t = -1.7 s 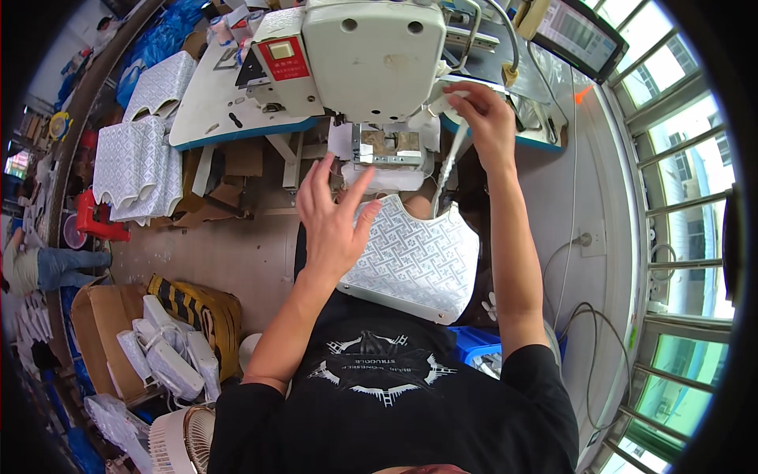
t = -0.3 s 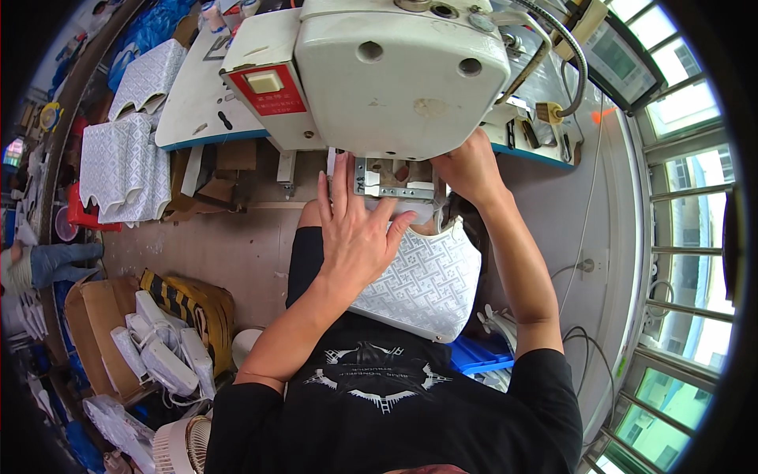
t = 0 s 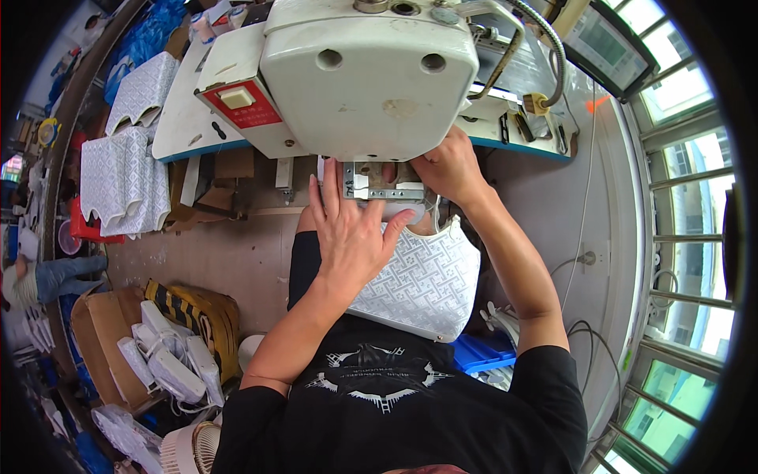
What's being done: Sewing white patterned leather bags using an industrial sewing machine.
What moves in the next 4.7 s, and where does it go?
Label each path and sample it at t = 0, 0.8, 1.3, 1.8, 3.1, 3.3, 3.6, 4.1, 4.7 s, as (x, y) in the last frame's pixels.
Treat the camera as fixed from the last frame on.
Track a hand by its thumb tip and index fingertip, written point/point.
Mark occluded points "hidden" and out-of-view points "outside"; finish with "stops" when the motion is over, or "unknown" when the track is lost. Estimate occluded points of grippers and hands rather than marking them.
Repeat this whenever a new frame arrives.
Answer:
white patterned leather bag: (420, 280) (420, 280) (410, 285) (398, 276) (401, 274) (385, 280) (379, 274) (382, 273) (389, 270)
left hand: (410, 217)/(386, 181) (407, 217)/(385, 175) (404, 214)/(387, 171) (393, 213)/(373, 177) (322, 212)/(326, 203) (322, 223)/(311, 222) (323, 204)/(305, 209) (328, 194)/(316, 204) (335, 193)/(338, 195)
right hand: (408, 151)/(401, 144) (408, 152)/(405, 145) (432, 208)/(436, 199) (402, 236)/(409, 229) (421, 215)/(435, 202) (420, 219)/(436, 202) (428, 217)/(447, 195) (431, 216)/(448, 193) (431, 212)/(448, 197)

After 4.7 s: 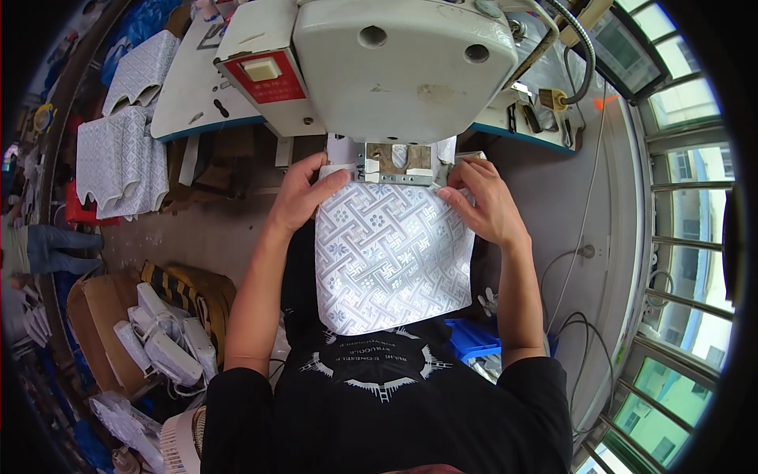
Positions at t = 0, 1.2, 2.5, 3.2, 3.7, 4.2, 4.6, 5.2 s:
white patterned leather bag: (393, 252) (394, 258) (406, 259) stops
left hand: (343, 174)/(345, 175) (342, 182)/(348, 172) (403, 186)/(395, 145) (410, 178)/(395, 139) (404, 181)/(395, 145) (399, 184)/(391, 151) (393, 180)/(388, 151) (391, 185)/(395, 160)
right hand: (440, 196)/(456, 182) (439, 199)/(453, 197) (436, 114)/(439, 103) (427, 124)/(420, 106) (428, 138)/(417, 123) (424, 149)/(413, 139) (414, 146)/(405, 128) (407, 138)/(406, 126)

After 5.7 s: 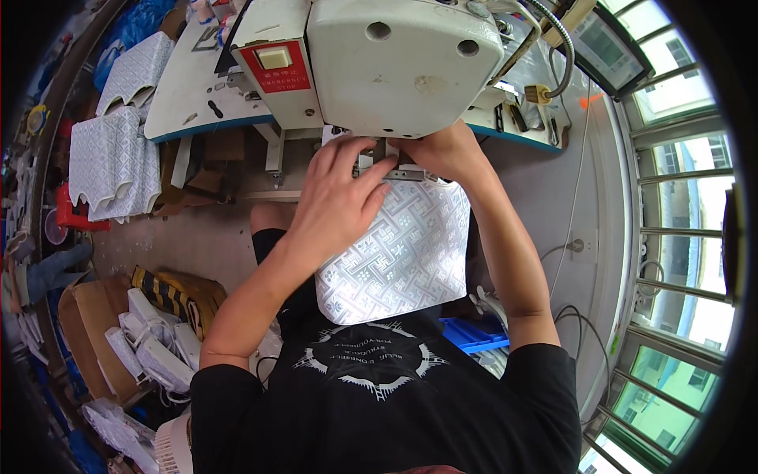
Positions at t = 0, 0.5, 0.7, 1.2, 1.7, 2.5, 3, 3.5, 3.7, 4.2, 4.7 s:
left hand: (381, 185)/(388, 159) (375, 145)/(369, 112) (375, 144)/(367, 107) (334, 187)/(328, 176) (370, 181)/(378, 150) (371, 179)/(377, 150) (370, 186)/(383, 155) (377, 193)/(388, 159) (377, 191)/(390, 156) (387, 189)/(388, 160) (381, 182)/(387, 155)
right hand: (398, 139)/(397, 129) (390, 139)/(390, 126) (391, 139)/(390, 126) (391, 136)/(386, 116) (391, 136)/(387, 119) (397, 135)/(393, 122) (400, 137)/(390, 119) (400, 143)/(389, 126) (400, 141)/(390, 123) (406, 147)/(400, 127) (414, 146)/(409, 128)

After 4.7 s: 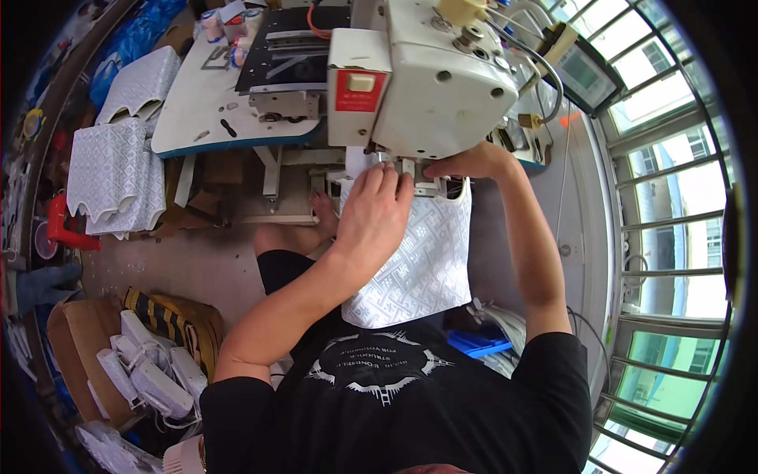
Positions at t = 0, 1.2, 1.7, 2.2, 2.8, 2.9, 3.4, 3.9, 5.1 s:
white patterned leather bag: (415, 255) (412, 255) (405, 242) (408, 256) (393, 253) (393, 260) (399, 252) (409, 258) (285, 303)
left hand: (397, 203)/(402, 179) (392, 203)/(395, 178) (379, 192)/(381, 166) (385, 221)/(388, 185) (317, 277)/(312, 242) (321, 287)/(314, 252) (372, 322)/(324, 255) (374, 316)/(327, 257) (219, 305)/(167, 223)
right hand: (424, 171)/(417, 155) (424, 172)/(425, 163) (419, 152)/(415, 144) (414, 173)/(416, 164) (496, 147)/(501, 115) (492, 137)/(499, 100) (515, 138)/(485, 113) (449, 182)/(450, 174) (487, 140)/(495, 131)

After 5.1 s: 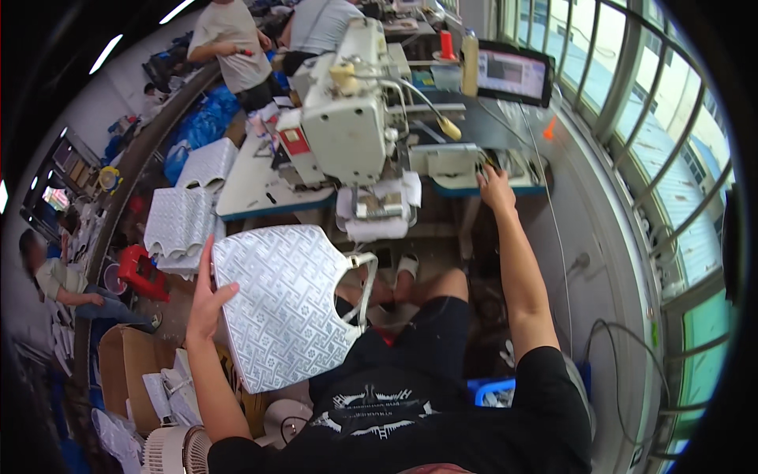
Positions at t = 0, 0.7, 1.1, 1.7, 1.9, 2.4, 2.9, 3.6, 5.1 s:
white patterned leather bag: (287, 306) (261, 283) (258, 281) (260, 281) (260, 281) (261, 284) (241, 311) (171, 405) hidden
black thread snips: (483, 166) (436, 245) (362, 262) (350, 251) (351, 252) (346, 247) (364, 260) (415, 280) (479, 164)
left hand: (233, 289)/(212, 239) (225, 290)/(196, 237) (223, 291)/(197, 239) (226, 288)/(200, 234) (224, 288)/(199, 234) (223, 290)/(198, 237) (205, 302)/(181, 276) (200, 351)/(168, 337) (294, 219)/(293, 207)
right hand: (479, 177)/(486, 167) (447, 249)/(441, 247) (376, 260)/(366, 264) (358, 250)/(354, 264) (359, 252)/(356, 266) (353, 246)/(351, 262) (383, 263)/(383, 274) (424, 274)/(423, 280) (551, 372)/(551, 370)

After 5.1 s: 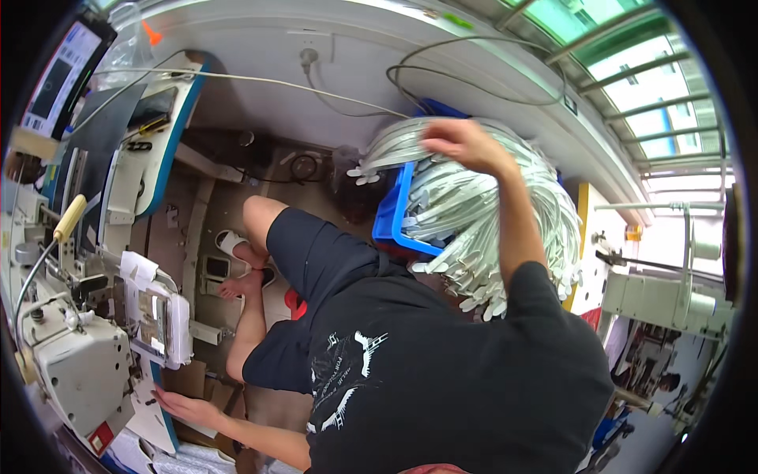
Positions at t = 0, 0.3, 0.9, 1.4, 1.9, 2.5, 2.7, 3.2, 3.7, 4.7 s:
white leather handle strap: hidden (493, 132) (582, 116) (418, 210) (187, 276) (129, 241) (144, 228) (124, 257) (125, 231) (128, 244)
left hand: (168, 389)/(155, 382) (216, 342)/(200, 335) (290, 321)/(273, 292) (399, 328)/(402, 295) (306, 389)/(309, 378) (216, 287)/(223, 272) (218, 297)/(214, 285) (222, 317)/(178, 309) (199, 305)/(189, 299) (208, 331)/(188, 332)
right hand: (420, 156)/(417, 151) (480, 140)/(486, 125) (607, 98)/(603, 101) (432, 156)/(391, 129) (137, 194)/(115, 195) (138, 265)/(143, 266) (133, 210)/(146, 220) (151, 277)/(162, 286) (113, 205)/(127, 214) (132, 245)/(123, 244)

